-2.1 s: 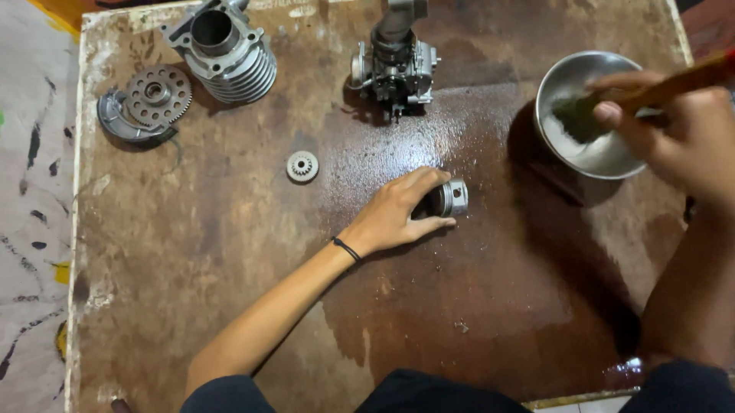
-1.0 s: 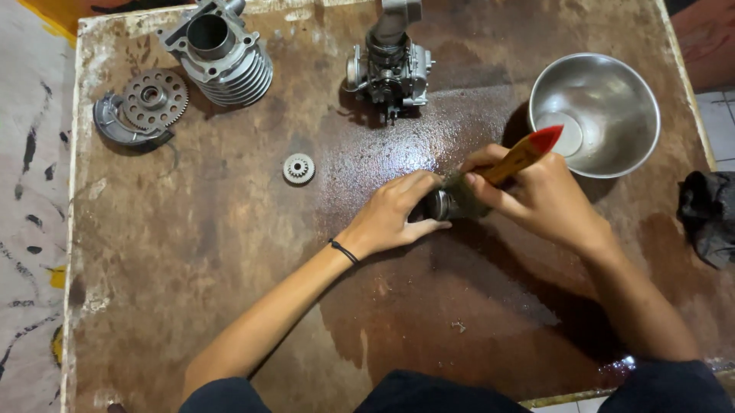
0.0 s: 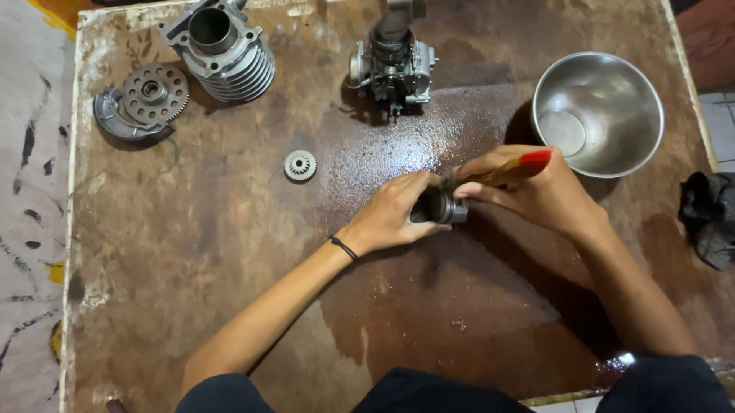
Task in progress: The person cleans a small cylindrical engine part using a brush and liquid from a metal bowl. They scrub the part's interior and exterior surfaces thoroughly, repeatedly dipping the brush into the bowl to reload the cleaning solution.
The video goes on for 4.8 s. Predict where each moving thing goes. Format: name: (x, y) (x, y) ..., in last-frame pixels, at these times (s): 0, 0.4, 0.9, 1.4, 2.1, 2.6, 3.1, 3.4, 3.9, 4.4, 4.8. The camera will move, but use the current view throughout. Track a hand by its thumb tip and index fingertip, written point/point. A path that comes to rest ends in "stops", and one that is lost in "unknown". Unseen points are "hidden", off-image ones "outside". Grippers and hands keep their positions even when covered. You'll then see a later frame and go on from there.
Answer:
wooden brush with red-tipped handle: (496, 174) (493, 199) (494, 190) (492, 189) (501, 178) (499, 172) (495, 184) (500, 182) (505, 173) (500, 180) (489, 179)
right hand: (463, 196)/(462, 177) (459, 218)/(461, 202) (457, 204)/(464, 185) (456, 214)/(461, 196) (465, 195)/(468, 184) (465, 194)/(466, 184) (462, 213)/(459, 203) (464, 207)/(463, 195) (465, 187)/(466, 177) (462, 199)/(463, 186) (456, 191)/(457, 181)

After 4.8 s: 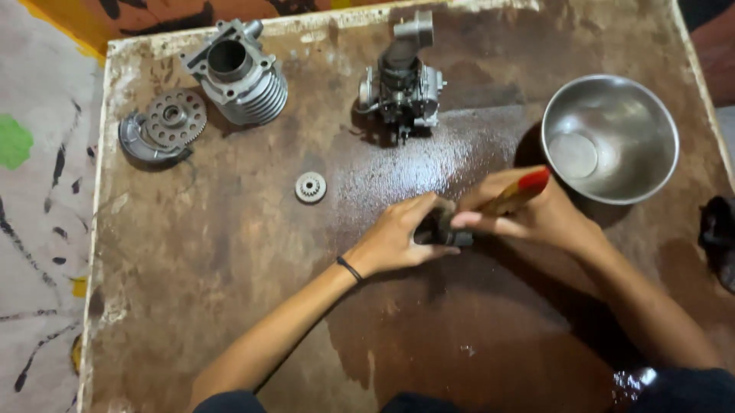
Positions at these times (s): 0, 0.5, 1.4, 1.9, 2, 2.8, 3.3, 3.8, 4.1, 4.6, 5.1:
wooden brush with red-tipped handle: (496, 205) (489, 202) (488, 195) (474, 215) (474, 201) (476, 199) (475, 202) (476, 201) (489, 184) (482, 198) (473, 191)
small metal piston: (451, 231) (447, 225) (451, 221) (446, 206) (441, 205) (440, 203) (438, 205) (441, 203) (442, 204) (440, 205) (450, 211)
left hand: (455, 252)/(448, 205) (452, 245)/(442, 203) (452, 243)/(442, 201) (450, 229)/(441, 191) (453, 227)/(438, 190) (452, 225)/(444, 182) (455, 226)/(440, 186) (452, 224)/(444, 185) (451, 226)/(441, 177) (444, 226)/(439, 189) (454, 233)/(444, 189)
right hand: (463, 217)/(464, 207) (461, 225)/(460, 215) (457, 215)/(462, 203) (452, 240)/(458, 224) (451, 215)/(453, 202) (449, 215)/(459, 202) (449, 207)/(457, 191) (450, 225)/(454, 210) (457, 209)/(458, 194) (453, 214)/(455, 200) (452, 198)/(458, 181)

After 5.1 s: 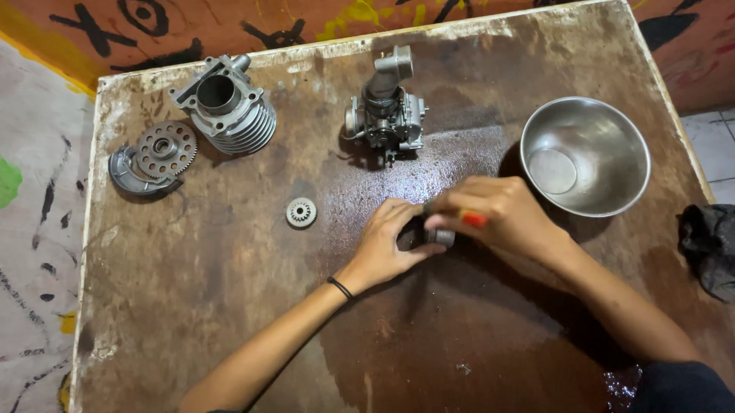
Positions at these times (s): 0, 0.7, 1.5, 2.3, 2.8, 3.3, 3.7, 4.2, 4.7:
wooden brush with red-tipped handle: (455, 213) (460, 221) (456, 222) (459, 213) (457, 227) (454, 232) (461, 218) (461, 230) (461, 222)
right hand: (436, 221)/(440, 204) (436, 235)/(441, 222) (436, 249)/(439, 237) (435, 235)/(437, 222) (437, 257)/(435, 244) (433, 241)/(443, 228) (438, 249)/(442, 236) (441, 254)/(440, 238) (438, 235)/(445, 220)

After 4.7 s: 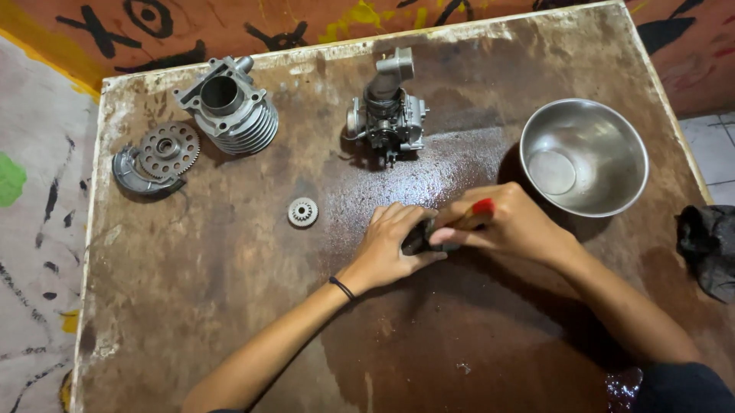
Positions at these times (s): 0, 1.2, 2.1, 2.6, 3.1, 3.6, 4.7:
wooden brush with red-tipped handle: (462, 221) (454, 223) (458, 228) (460, 221) (457, 231) (474, 231) (473, 224)
right hand: (439, 234)/(445, 220) (438, 238)/(453, 225) (439, 239)/(448, 224) (441, 254)/(441, 237) (440, 255)/(440, 238) (450, 246)/(445, 228) (452, 255)/(454, 241)

